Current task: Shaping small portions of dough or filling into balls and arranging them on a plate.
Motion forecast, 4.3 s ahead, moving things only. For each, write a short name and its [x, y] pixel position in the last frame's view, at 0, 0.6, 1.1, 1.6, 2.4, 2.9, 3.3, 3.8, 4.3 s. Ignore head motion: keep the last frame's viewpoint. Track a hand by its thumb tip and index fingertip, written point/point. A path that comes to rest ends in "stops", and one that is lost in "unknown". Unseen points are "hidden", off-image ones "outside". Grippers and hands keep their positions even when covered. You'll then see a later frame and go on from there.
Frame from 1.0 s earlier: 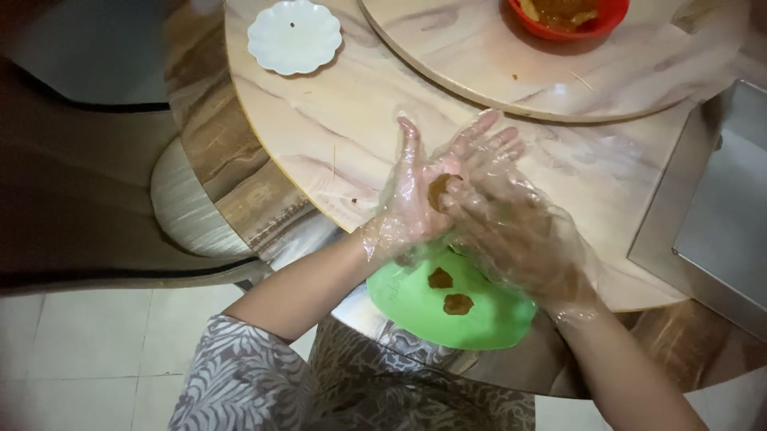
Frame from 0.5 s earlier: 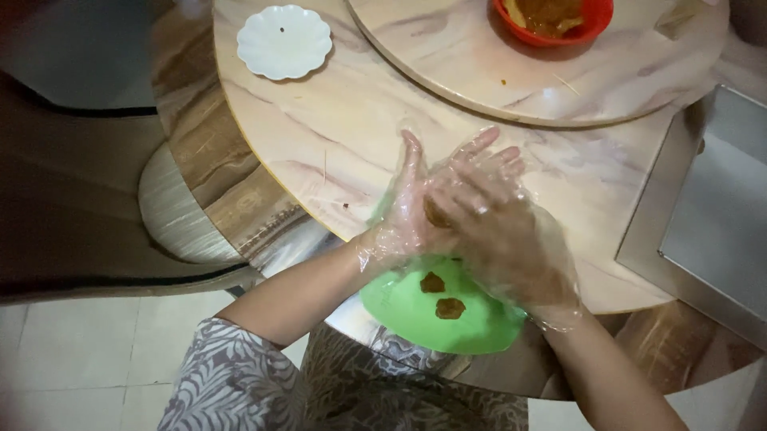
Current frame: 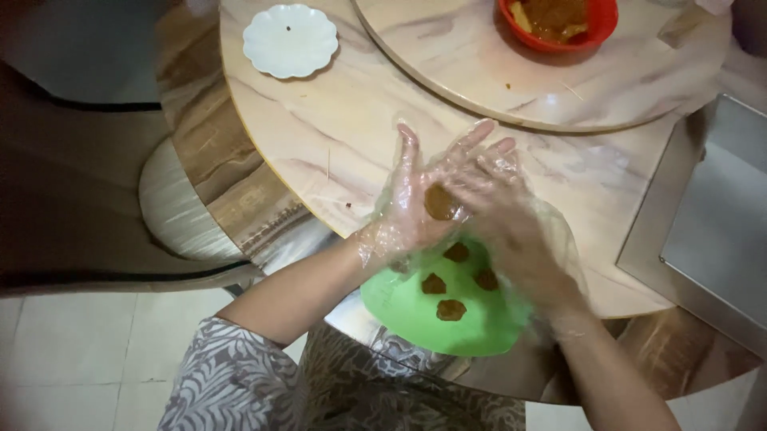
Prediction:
flattened brown dough piece: [440, 201] [437, 196] [431, 192] [430, 190] [427, 187] [458, 221] [463, 235] hidden hidden
left hand: [404, 123]/[493, 122] [391, 124]/[485, 120] [388, 113]/[489, 112] [390, 124]/[489, 118] [383, 120]/[480, 112] [446, 140]/[529, 148] [444, 141]/[526, 158] [470, 149]/[504, 172] [427, 127]/[516, 142]
right hand: [489, 219]/[440, 188] [480, 231]/[471, 204] [449, 247]/[438, 193] [427, 260]/[417, 208] [430, 247]/[416, 202] [454, 228]/[449, 191] [455, 237]/[462, 203] [484, 212]/[490, 201] [425, 187]/[485, 154]

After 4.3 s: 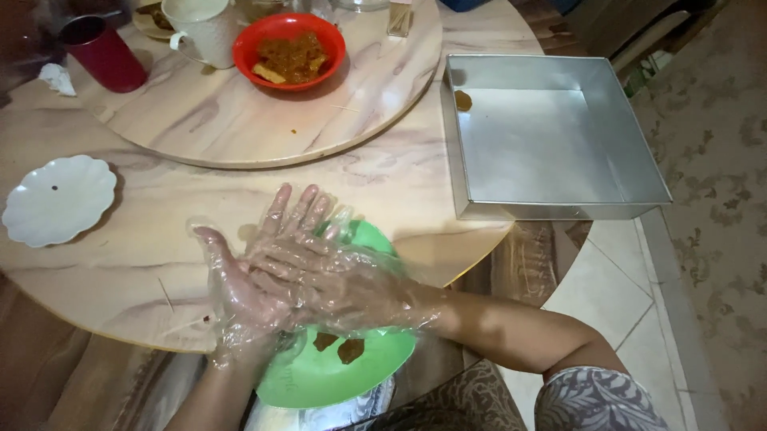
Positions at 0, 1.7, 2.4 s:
flattened brown dough piece: hidden [309, 271] [284, 250]
left hand: [205, 226]/[295, 191] [245, 213]/[316, 223] [235, 226]/[319, 196]
right hand: [241, 276]/[275, 216] [296, 285]/[294, 252] [284, 277]/[283, 268]

